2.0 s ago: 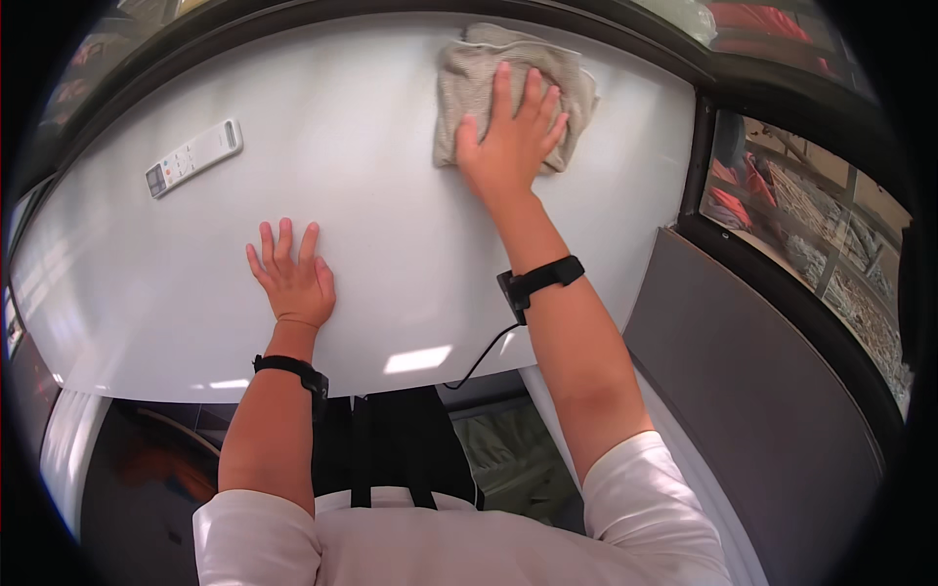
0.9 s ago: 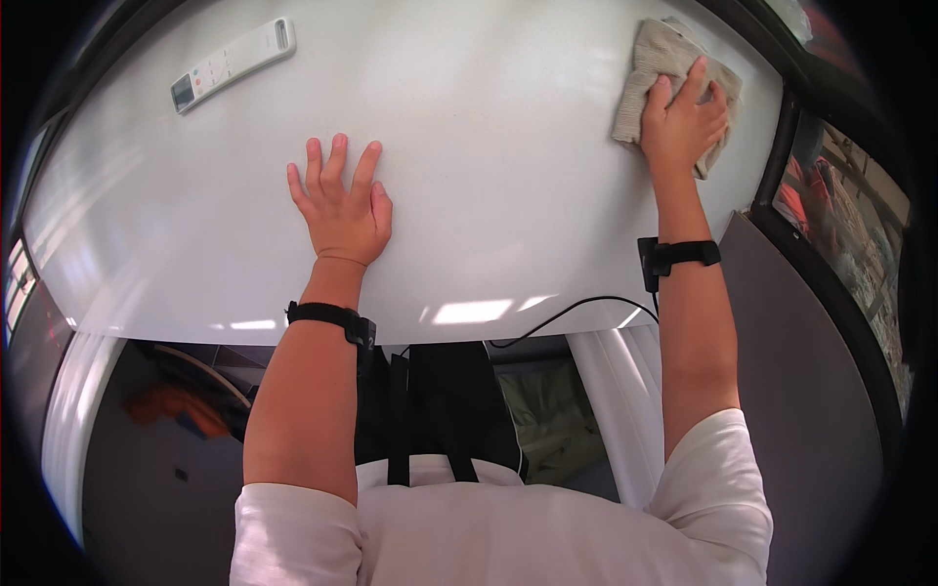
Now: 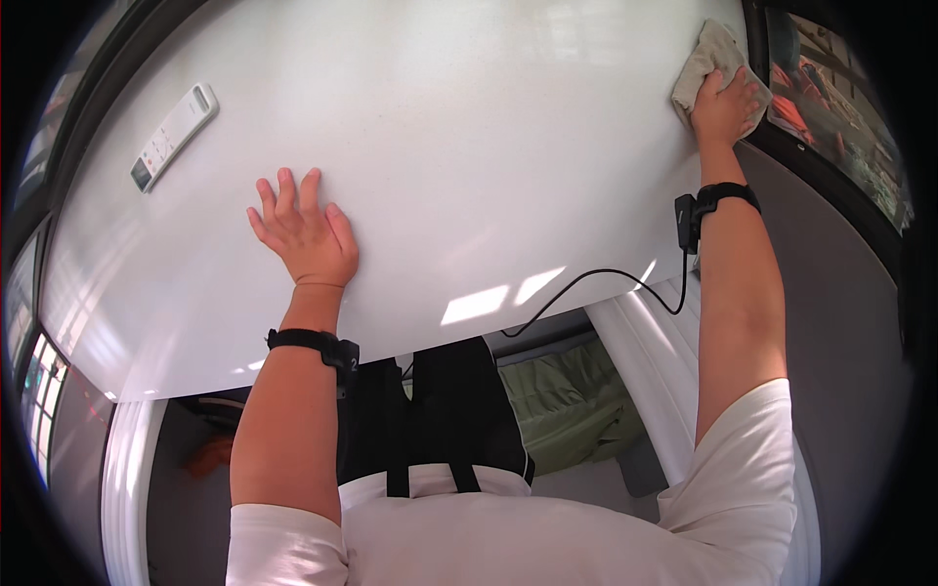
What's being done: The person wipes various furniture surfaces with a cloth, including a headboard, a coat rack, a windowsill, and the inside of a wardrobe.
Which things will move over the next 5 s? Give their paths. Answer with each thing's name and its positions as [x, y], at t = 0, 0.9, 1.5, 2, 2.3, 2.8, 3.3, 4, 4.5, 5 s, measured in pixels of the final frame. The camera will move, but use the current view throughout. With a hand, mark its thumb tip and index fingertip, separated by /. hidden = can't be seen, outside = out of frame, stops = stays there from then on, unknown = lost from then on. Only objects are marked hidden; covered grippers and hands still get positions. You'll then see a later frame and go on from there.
beige cleaning cloth: [720, 82] [422, 239] [666, 168] [695, 166] [575, 244] [478, 292] [674, 240] [668, 253] [606, 264] [682, 243]
left hand: [328, 208]/[313, 168] [345, 187]/[325, 144] [337, 196]/[313, 160] [337, 194]/[314, 157] [352, 184]/[320, 147] [348, 189]/[319, 151] [321, 212]/[303, 172] [352, 196]/[330, 155] [348, 180]/[320, 142] [322, 197]/[295, 160]
right hand: [713, 72]/[743, 68] [388, 246]/[404, 200] [658, 169]/[678, 134] [682, 165]/[702, 140] [556, 237]/[598, 218] [464, 309]/[478, 273] [662, 258]/[674, 225] [652, 255]/[680, 240] [607, 268]/[641, 286] [693, 259]/[691, 263]

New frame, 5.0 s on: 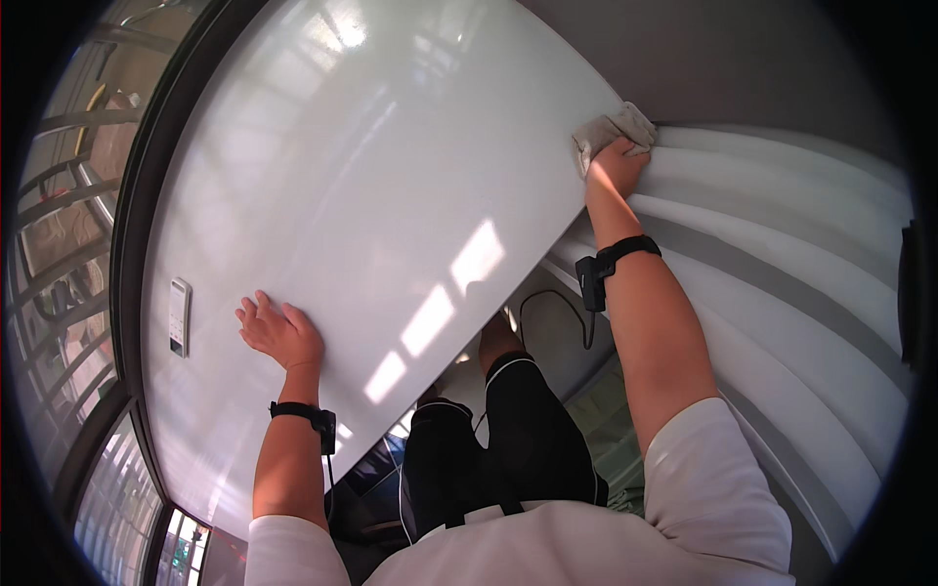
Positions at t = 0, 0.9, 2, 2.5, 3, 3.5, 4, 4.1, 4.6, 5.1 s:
beige cleaning cloth: [613, 136] [585, 215] outside [470, 585] outside [477, 581] outside outside outside outside
left hand: [285, 306]/[256, 292] [275, 302]/[248, 289] outside outside/[462, 584] outside outside/[479, 578] outside outside outside outside
right hand: [630, 139]/[644, 146] [596, 198]/[590, 199] unknown

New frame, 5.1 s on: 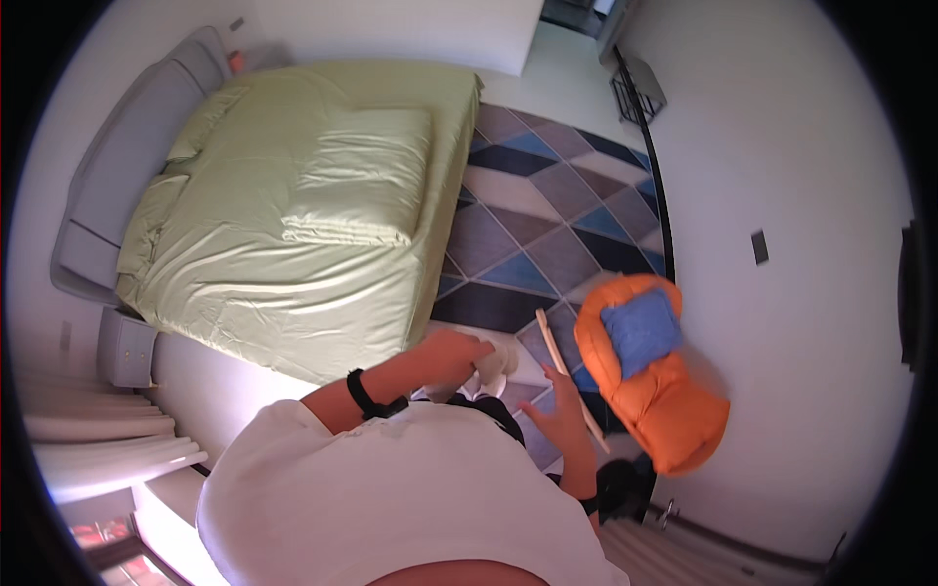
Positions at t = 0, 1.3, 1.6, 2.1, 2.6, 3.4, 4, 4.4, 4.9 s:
beige cleaning cloth: [488, 369] [551, 69] [542, 34] [531, 7] outside outside outside outside outside
left hand: [469, 367]/[487, 354] [544, 57]/[537, 53] [538, 21]/[532, 20] [523, 0]/[522, 2] outside outside outside outside outside
right hand: [523, 406]/[548, 366] [581, 68]/[569, 73] [556, 40]/[553, 39] [553, 5]/[539, 11] outside outside outside outside outside

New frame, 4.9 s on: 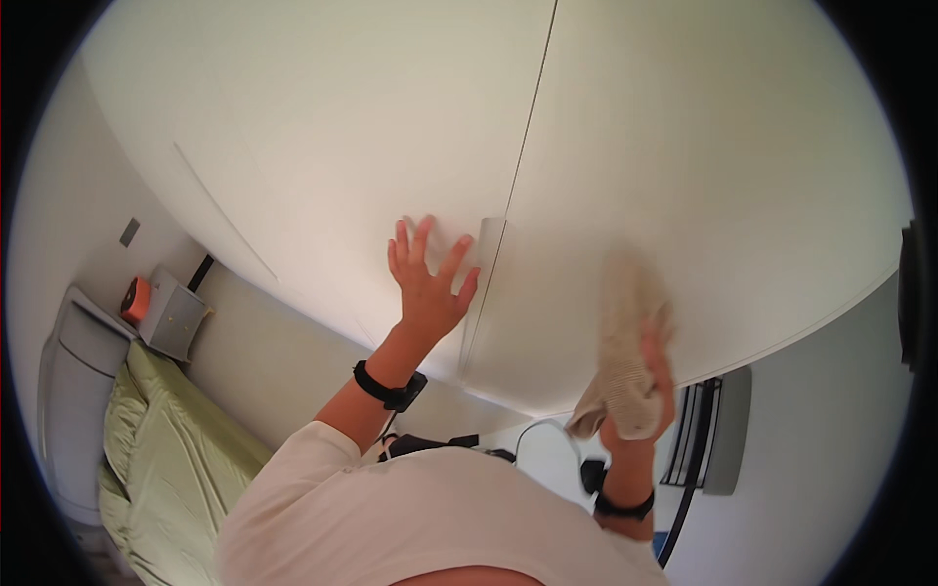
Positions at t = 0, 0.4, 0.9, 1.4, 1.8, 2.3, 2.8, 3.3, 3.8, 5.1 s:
beige cleaning cloth: [627, 352] [627, 465] [846, 217] [570, 234] [519, 277] [467, 315] [335, 324] [300, 190] [266, 73] [287, 101]
white folding wardrobe door: [403, 183] [398, 172] [421, 168] [412, 142] [365, 165] [331, 174] [201, 214] [179, 202] [172, 185] [177, 199]
left hand: [479, 272]/[474, 239] [482, 260]/[477, 224] [486, 269]/[511, 255] [466, 280]/[486, 266] [439, 284]/[464, 263] [385, 331]/[418, 314] [254, 320]/[189, 281] [173, 265]/[159, 261] [166, 282]/[168, 272] [182, 281]/[181, 271]
right hand: [625, 373]/[649, 335] [644, 468]/[658, 447] [848, 267]/[877, 231] [570, 281]/[545, 245] [544, 287]/[520, 254] [469, 300]/[425, 280] [354, 319]/[294, 309] [325, 192]/[329, 144] [246, 120]/[251, 68] [272, 121]/[288, 75]

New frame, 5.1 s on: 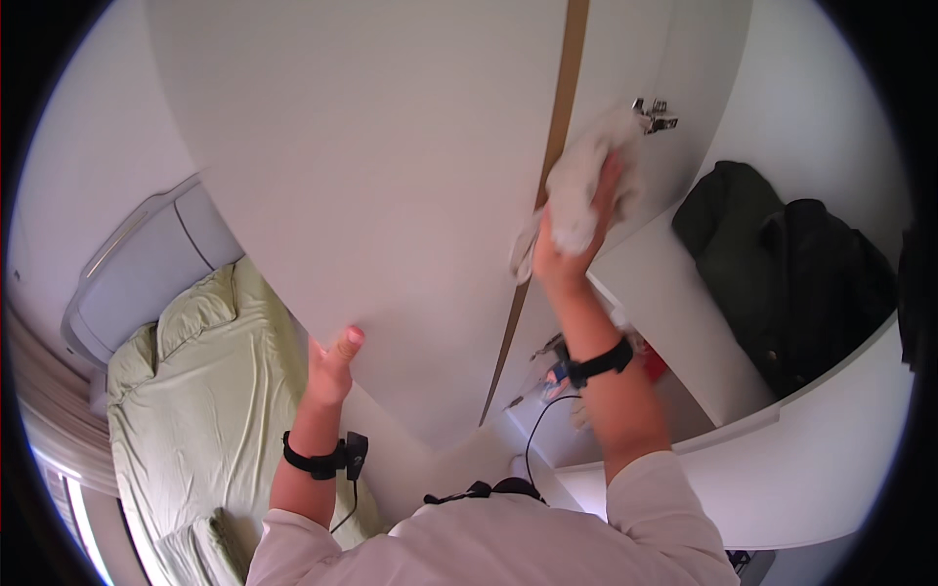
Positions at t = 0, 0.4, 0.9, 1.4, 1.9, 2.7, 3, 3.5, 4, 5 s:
beige cleaning cloth: [583, 190] [562, 275] [547, 299] [535, 320] [516, 376] [509, 377] [520, 392] [494, 362] [533, 278] outside
white folding wardrobe door: [381, 205] [349, 220] [371, 277] [362, 280] [336, 267] [311, 265] [265, 253] [347, 248] [414, 211] [445, 198]
left hand: [355, 329]/[352, 297] [316, 345]/[330, 307] [305, 363]/[318, 312] [333, 364]/[349, 327] [324, 367]/[327, 331] [338, 381]/[345, 355] [341, 398]/[337, 374] [360, 380]/[368, 397] [386, 377]/[388, 392] [404, 393]/[414, 384]
right hand: [551, 200]/[600, 160] [531, 273]/[584, 237] [514, 312]/[562, 280] [519, 319]/[550, 291] [499, 374]/[523, 369] [523, 363]/[514, 359] [530, 367]/[520, 365] [524, 334]/[504, 334] [515, 322]/[535, 261] outside

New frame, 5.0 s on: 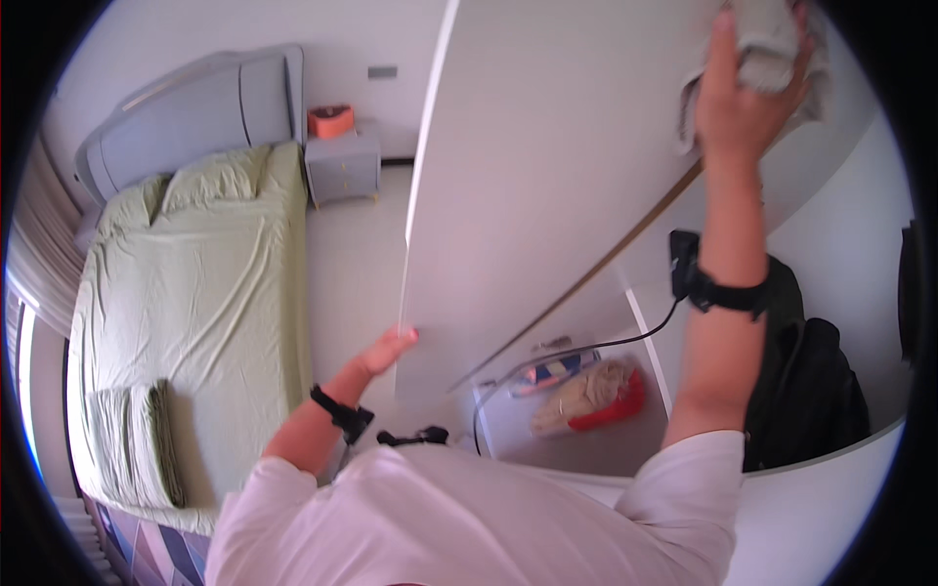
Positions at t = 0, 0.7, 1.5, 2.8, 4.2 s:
beige cleaning cloth: [755, 70] [492, 343] [724, 36] hidden [461, 360]
white folding wardrobe door: [535, 168] [529, 191] [606, 193] [475, 276] [416, 284]
left hand: [415, 334]/[424, 329] [412, 314]/[412, 315] [437, 333]/[444, 325] [379, 311]/[406, 312] [383, 314]/[397, 304]
right hand: [713, 23]/outside [499, 360]/[465, 352] [683, 76]/outside unknown

